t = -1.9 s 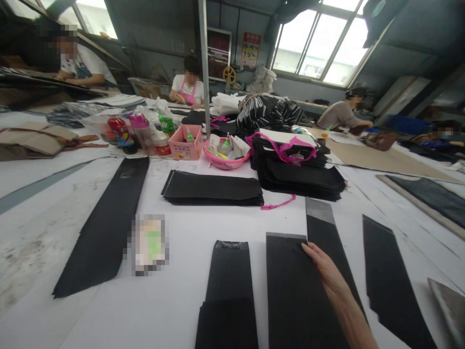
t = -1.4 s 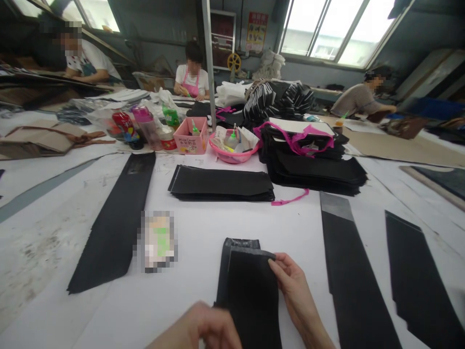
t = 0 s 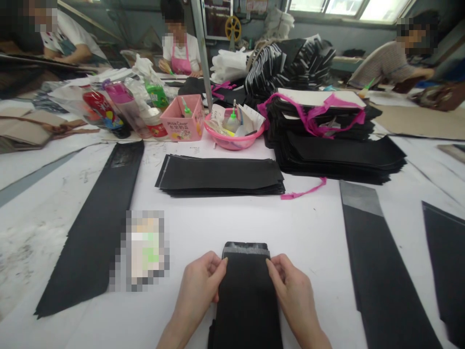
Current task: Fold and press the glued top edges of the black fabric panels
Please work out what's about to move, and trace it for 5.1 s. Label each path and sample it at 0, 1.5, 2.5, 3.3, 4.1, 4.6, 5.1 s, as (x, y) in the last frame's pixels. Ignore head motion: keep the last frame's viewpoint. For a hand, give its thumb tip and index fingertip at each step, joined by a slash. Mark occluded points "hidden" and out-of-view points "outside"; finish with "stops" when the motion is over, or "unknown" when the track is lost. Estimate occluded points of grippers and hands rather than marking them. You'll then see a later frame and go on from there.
left hand: (228, 258)/(223, 276) (228, 258)/(220, 276) (228, 257)/(221, 275) (228, 259)/(221, 276) (228, 256)/(222, 273) (223, 259)/(218, 264) (223, 258)/(219, 265)

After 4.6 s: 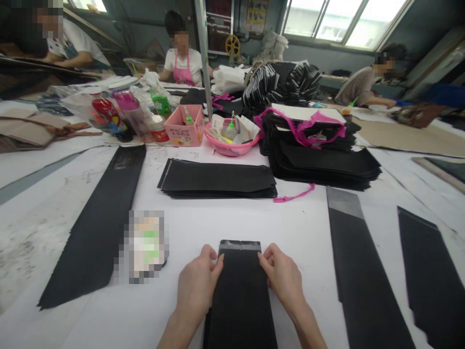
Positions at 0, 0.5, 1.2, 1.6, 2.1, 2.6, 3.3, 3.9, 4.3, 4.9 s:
black fabric panel with grey glued edge: (240, 302) (241, 305) (241, 304) (241, 304) (239, 304) (240, 305) (239, 308) (239, 293) (239, 295) (239, 303)
left hand: (219, 256)/(214, 261) (220, 255)/(216, 262) (218, 254)/(214, 261) (219, 260)/(225, 253) (222, 255)/(223, 257) (221, 250)/(233, 235) (222, 253)/(232, 243) (230, 254)/(237, 242) (232, 254)/(239, 242) (225, 254)/(240, 243)
right hand: (263, 254)/(266, 263) (262, 253)/(265, 264) (262, 253)/(265, 264) (262, 254)/(265, 263) (248, 247)/(244, 241) (245, 246)/(243, 241) (245, 248)/(242, 249) (247, 250)/(240, 248) (248, 250)/(241, 247) (251, 252)/(246, 248)

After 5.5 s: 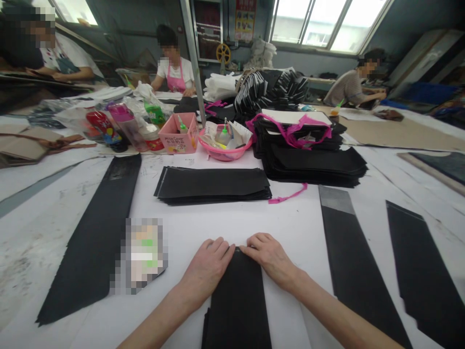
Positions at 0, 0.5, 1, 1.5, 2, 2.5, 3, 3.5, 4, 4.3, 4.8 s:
left hand: (225, 256)/(234, 246) (221, 256)/(230, 247) (220, 255)/(229, 248) (213, 257)/(227, 247) (209, 260)/(225, 249) (203, 261)/(222, 248) stops
right hand: (248, 254)/(240, 249) (248, 254)/(241, 250) (248, 254)/(242, 250) (250, 254)/(243, 250) (254, 253)/(247, 250) (259, 252)/(252, 250) (264, 254)/(255, 249) (275, 254)/(263, 248) (250, 251)/(238, 246) (255, 253)/(242, 248) (278, 249)/(265, 246)

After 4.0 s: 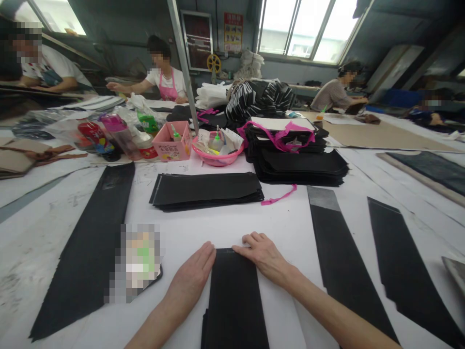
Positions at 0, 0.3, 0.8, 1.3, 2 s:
black fabric panel with grey glued edge: (237, 305) (236, 304) (237, 302) (234, 263) (230, 301)
left hand: (200, 265)/(216, 252) (201, 265)/(216, 252) (199, 264)/(216, 251) (205, 261)/(216, 250) (235, 265)/(237, 263)
right hand: (245, 251)/(233, 247) (250, 253)/(237, 249) (271, 247)/(259, 245) (253, 247)/(248, 248) (243, 259)/(244, 265)

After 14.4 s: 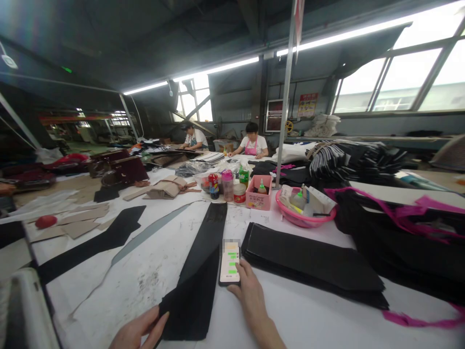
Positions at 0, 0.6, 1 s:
right hand: (235, 288)/(234, 264) (237, 274)/(238, 264) (239, 270)/(238, 271)

